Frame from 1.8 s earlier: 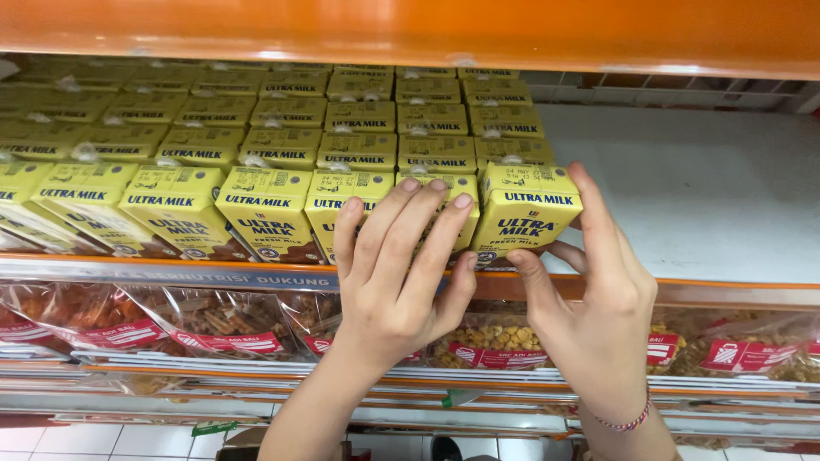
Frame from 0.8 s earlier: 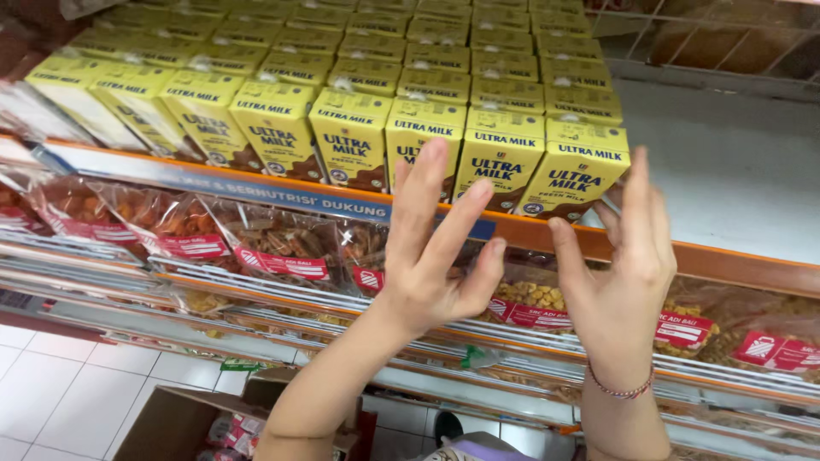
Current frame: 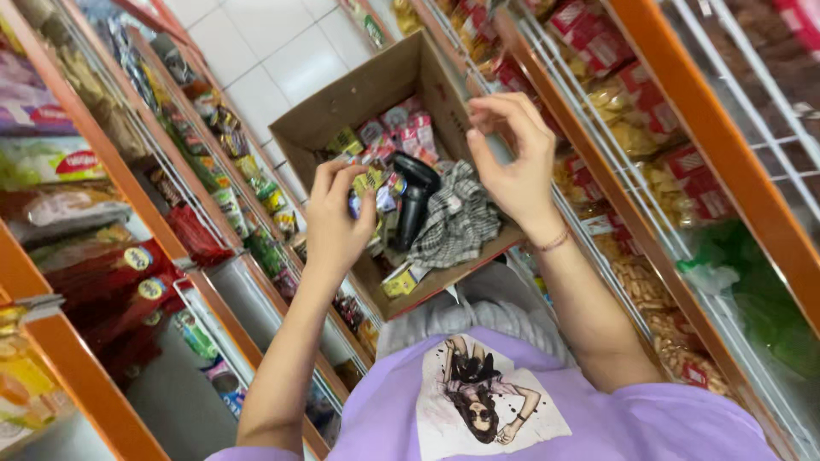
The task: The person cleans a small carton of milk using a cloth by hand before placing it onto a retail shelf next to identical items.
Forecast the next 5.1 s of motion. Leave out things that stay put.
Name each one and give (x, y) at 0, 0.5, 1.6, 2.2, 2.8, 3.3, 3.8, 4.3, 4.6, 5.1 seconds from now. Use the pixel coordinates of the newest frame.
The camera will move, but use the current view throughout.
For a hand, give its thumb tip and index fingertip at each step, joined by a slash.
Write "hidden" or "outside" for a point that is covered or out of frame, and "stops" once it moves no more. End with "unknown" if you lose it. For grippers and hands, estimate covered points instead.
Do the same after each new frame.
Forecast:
yellow Ultra Milk carton: hidden hidden (465, 170) (449, 184) (456, 194) (456, 190) (457, 187) (426, 271) (412, 246) (394, 234)
olive green cloth: hidden hidden hidden (363, 182) (399, 195) (396, 213) (426, 272) (369, 236) (334, 224) (334, 236)
left hand: (369, 191)/(361, 169) (395, 173)/(383, 166) (388, 213)/(388, 203) (359, 197)/(355, 186) (449, 238)/(413, 195) (458, 252)/(423, 208) (426, 299)/(419, 263) (402, 259)/(385, 232) (392, 264)/(374, 246) (325, 250)/(338, 205)
right hand: (474, 132)/(474, 106) (424, 147)/(420, 129) (466, 155)/(454, 153) (468, 169)/(444, 150) (457, 212)/(442, 166) (463, 231)/(430, 201) (493, 171)/(437, 166) (422, 266)/(403, 236) (417, 232)/(393, 216) (417, 209)/(400, 183)

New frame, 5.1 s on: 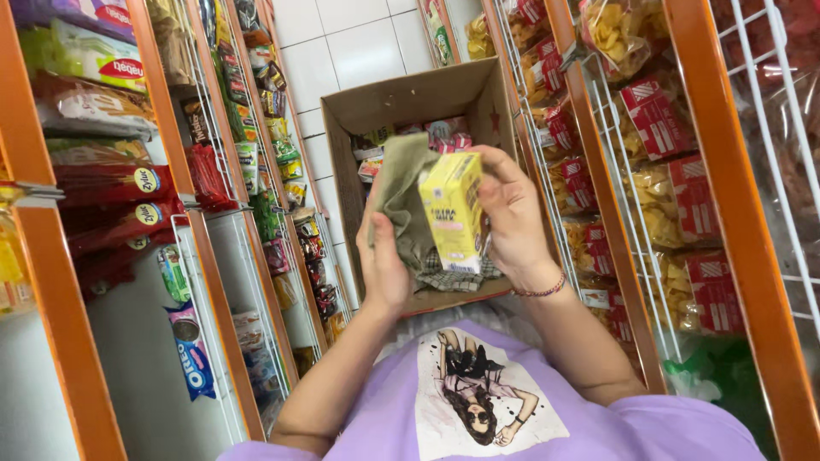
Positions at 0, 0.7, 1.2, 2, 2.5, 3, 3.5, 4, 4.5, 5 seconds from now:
yellow Ultra Milk carton: (455, 211) (469, 209) (492, 195) (609, 164) (586, 175) (601, 197) (564, 193) (550, 202) (552, 213) (554, 223)
olive green cloth: (404, 199) (427, 178) (451, 193) (465, 184) (435, 211) stops
checkered cloth: (448, 274) (448, 274) (448, 274) (448, 274) (529, 201) (629, 160) (598, 238) (578, 258) (605, 245) (554, 240)
left hand: (384, 216)/(395, 176) (435, 226)/(419, 178) (440, 219)/(431, 177) (457, 200)/(443, 165) (493, 204)/(509, 172) (472, 182)/(472, 154) (539, 292)/(540, 257) (547, 311)/(538, 281) (525, 268)/(517, 212) (503, 270)/(507, 238)
right hand: (489, 187)/(467, 160) (483, 214)/(467, 161) (479, 243)/(500, 148) (573, 172)/(596, 140) (615, 168)/(588, 152) (610, 183)/(601, 156) (584, 203)/(544, 180) (585, 196)/(534, 183) (560, 246)/(516, 215) (592, 220)/(533, 197)

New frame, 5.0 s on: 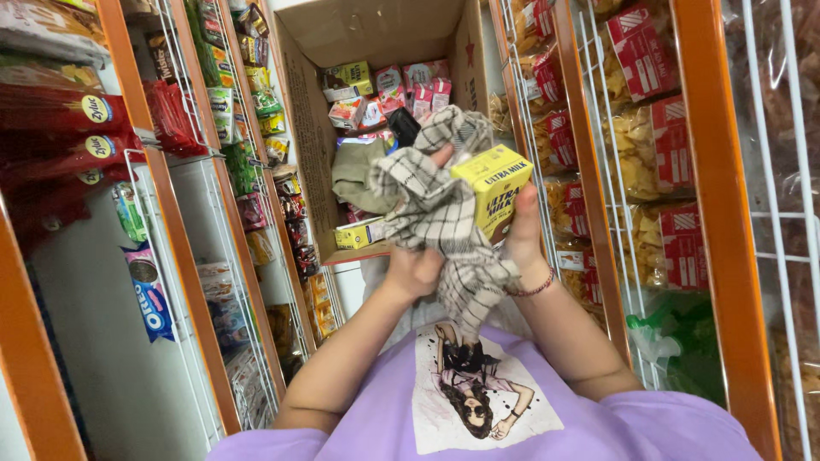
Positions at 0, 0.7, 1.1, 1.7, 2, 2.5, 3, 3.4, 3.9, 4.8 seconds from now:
yellow Ultra Milk carton: (493, 190) (518, 149) (500, 183) (551, 132) (525, 141) (512, 143) (515, 142) (511, 136) (516, 147) outside
checkered cloth: (442, 215) (491, 223) (438, 220) (465, 199) (469, 171) stops
black barcode scanner: (404, 128) (404, 128) (404, 128) (404, 128) (404, 128) (420, 128) (415, 100) (464, 219) (417, 155) (443, 161)
left hand: (443, 238)/(448, 204) (498, 269)/(487, 233) (440, 228)/(410, 144) (462, 171)/(451, 126) (406, 164)/(387, 148) (420, 169)/(393, 145) (396, 131)/(411, 109) (447, 271)/(452, 237) (427, 193)/(409, 163) (764, 328)/outside
right hand: (530, 188)/(476, 159) (565, 154)/(490, 118) (457, 204)/(517, 143) (523, 141)/(594, 102) (515, 148)/(556, 112) (504, 146)/(538, 112) (510, 138)/(530, 110) (509, 131)/(526, 105) (511, 138)/(523, 118) (759, 316)/outside

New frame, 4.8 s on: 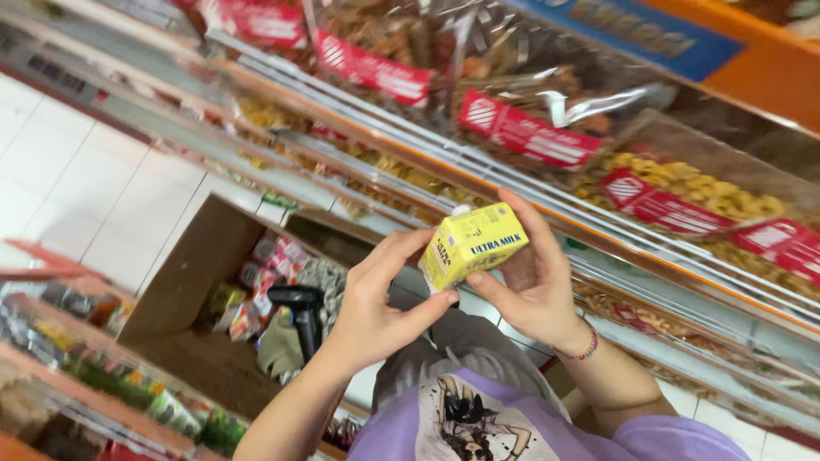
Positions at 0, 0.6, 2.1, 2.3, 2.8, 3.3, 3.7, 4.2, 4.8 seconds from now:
yellow Ultra Milk carton: (471, 246) outside outside outside hidden hidden hidden hidden hidden
olive green cloth: (279, 346) (279, 346) (279, 346) (279, 346) (279, 346) (279, 346) (279, 346) (279, 346) (302, 321)
left hand: (454, 295)/(439, 235) outside outside outside (357, 275)/(349, 233) (302, 314)/(298, 314) (330, 309)/(329, 289) (335, 317)/(319, 304) (296, 297)/(288, 281)
right hand: (469, 282)/(504, 196) outside outside outside (454, 211)/(483, 133) (300, 287)/(282, 275) (313, 284)/(298, 272) (313, 281)/(298, 271) (301, 310)/(279, 276)

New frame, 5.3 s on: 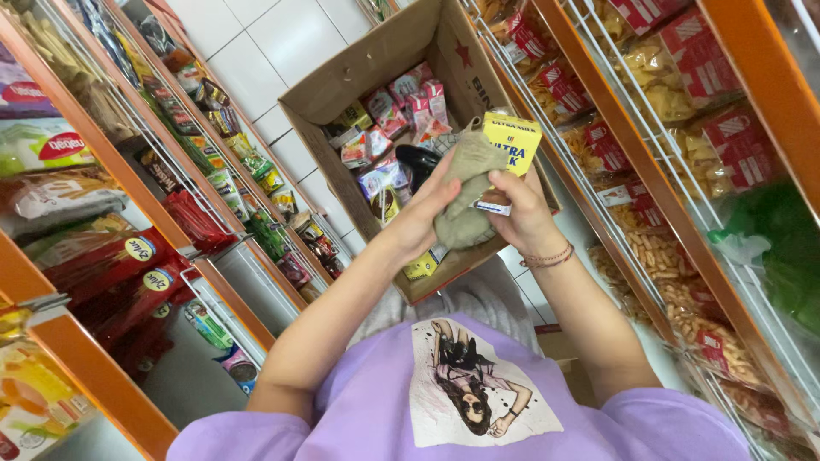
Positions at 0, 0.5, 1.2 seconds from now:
yellow Ultra Milk carton: (506, 158) (508, 191) (518, 182)
olive green cloth: (466, 187) (481, 181) (500, 251)
left hand: (453, 182)/(466, 148) (512, 219)/(483, 135) (517, 284)/(523, 227)
right hand: (496, 173)/(481, 144) (504, 215)/(490, 162) (467, 255)/(463, 194)

